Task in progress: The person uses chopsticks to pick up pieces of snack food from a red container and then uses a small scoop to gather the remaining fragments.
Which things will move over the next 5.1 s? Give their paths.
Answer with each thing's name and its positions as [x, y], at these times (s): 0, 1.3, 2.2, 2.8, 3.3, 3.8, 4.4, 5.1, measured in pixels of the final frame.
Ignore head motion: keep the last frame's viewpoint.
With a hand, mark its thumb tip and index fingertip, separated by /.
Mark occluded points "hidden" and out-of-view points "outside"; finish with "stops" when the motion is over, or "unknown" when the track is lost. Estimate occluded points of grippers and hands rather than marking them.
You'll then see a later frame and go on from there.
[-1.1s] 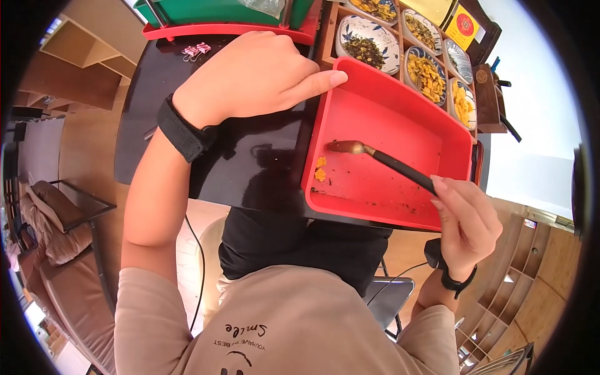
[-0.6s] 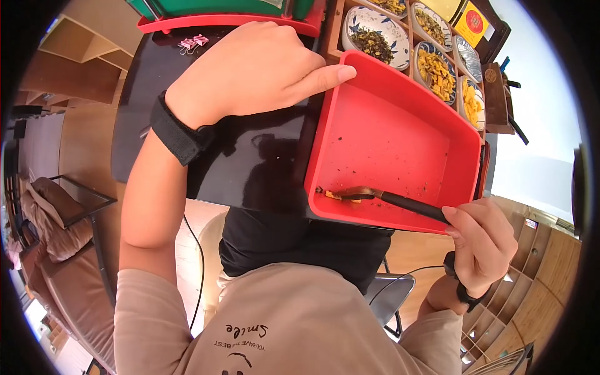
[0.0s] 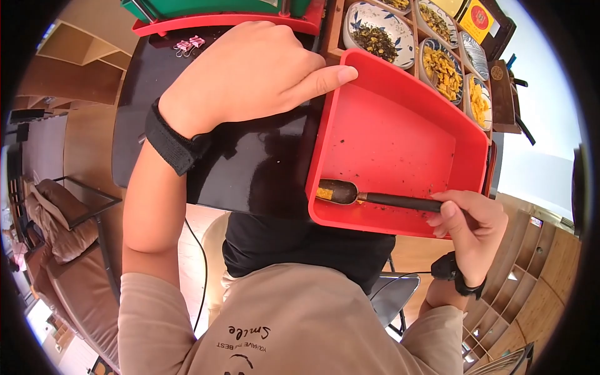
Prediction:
small metal scoop with dark handle: [382, 199] [427, 209] [395, 190] [378, 196] [382, 195] [509, 145] [508, 122] [514, 133]
yellow snack fragments: [324, 193] [361, 199] hidden hidden [317, 191] hidden hidden hidden
right hand: [439, 202]/[436, 197] [476, 216]/[479, 211] [457, 192]/[448, 185] [431, 211]/[433, 200] [441, 196]/[433, 190] [532, 185]/[526, 174] [523, 165]/[530, 155] [529, 179]/[534, 167]

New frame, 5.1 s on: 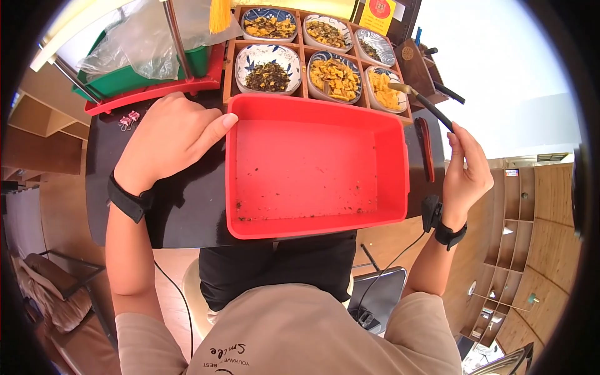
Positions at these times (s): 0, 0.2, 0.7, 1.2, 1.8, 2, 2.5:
small metal scoop with dark handle: [424, 101] [424, 98] [428, 165] [394, 182] [388, 174] [398, 163] [427, 152]
left hand: [229, 117]/[198, 131] [229, 117]/[198, 133] [224, 117]/[201, 128] [227, 127]/[205, 123] [198, 111]/[217, 101] [191, 123]/[217, 111] [184, 224]/[172, 227]
right hand: [456, 135]/[455, 122] [456, 134]/[456, 120] [454, 194]/[449, 180] [436, 193]/[421, 189] [439, 185]/[424, 180] [439, 189]/[428, 179] [444, 199]/[435, 182]

